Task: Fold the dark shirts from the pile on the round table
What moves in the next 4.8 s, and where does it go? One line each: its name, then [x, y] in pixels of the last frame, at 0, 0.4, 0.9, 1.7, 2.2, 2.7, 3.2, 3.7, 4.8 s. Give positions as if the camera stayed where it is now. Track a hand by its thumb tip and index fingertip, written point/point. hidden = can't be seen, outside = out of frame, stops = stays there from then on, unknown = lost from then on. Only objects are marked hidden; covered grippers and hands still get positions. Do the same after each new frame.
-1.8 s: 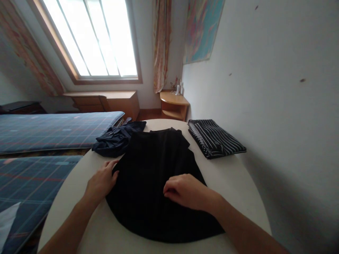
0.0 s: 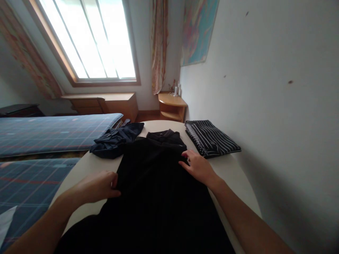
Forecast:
black polo shirt: [154, 192] [154, 189] [155, 185] [153, 183] [149, 182] [150, 181] [152, 178] [154, 174] [154, 175]
left hand: [116, 189]/[115, 187] [137, 137]/[137, 133] [142, 142]/[144, 135] [156, 142]/[155, 136] [154, 146]/[155, 143] [152, 145]/[154, 142] [162, 149]/[165, 144] [154, 141]/[155, 142] [155, 142]/[156, 141]
right hand: [181, 162]/[182, 158] [179, 167]/[176, 163] [179, 167]/[177, 164] [176, 171]/[175, 169] [167, 196]/[163, 198] [175, 156]/[171, 154] [173, 137]/[174, 136] [175, 124]/[174, 121] [172, 137]/[167, 129]

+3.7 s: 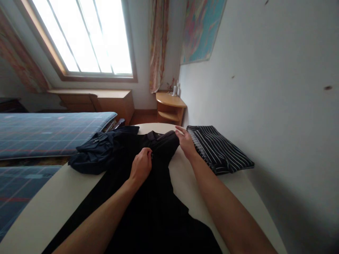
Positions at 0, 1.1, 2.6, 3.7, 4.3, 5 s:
black polo shirt: [148, 196] [149, 197] [154, 196] [149, 194] [151, 201] [150, 210]
left hand: [149, 152]/[151, 153] [151, 153]/[152, 151] [155, 155]/[157, 151] [150, 156]/[150, 148] [146, 161]/[145, 152] [141, 169]/[137, 156]
right hand: [175, 131]/[175, 128] [171, 146]/[166, 137] [171, 149]/[169, 143] [159, 144]/[159, 138] [167, 147]/[168, 149] [159, 163]/[163, 154]

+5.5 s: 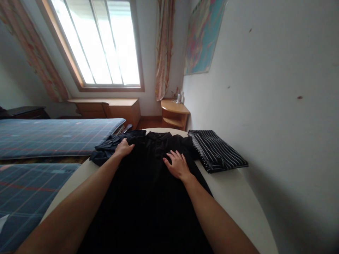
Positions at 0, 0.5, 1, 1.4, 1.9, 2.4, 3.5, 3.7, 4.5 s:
black polo shirt: [155, 195] [151, 194] [154, 195] [153, 198] [151, 198] [151, 196] [158, 189] stops
right hand: [164, 158]/[167, 154] [164, 159]/[166, 154] [162, 161]/[165, 153] [164, 158]/[168, 150] [157, 166]/[161, 158] [155, 169]/[159, 159] [177, 152]/[181, 148] [178, 153]/[184, 152] [186, 154]/[183, 149]

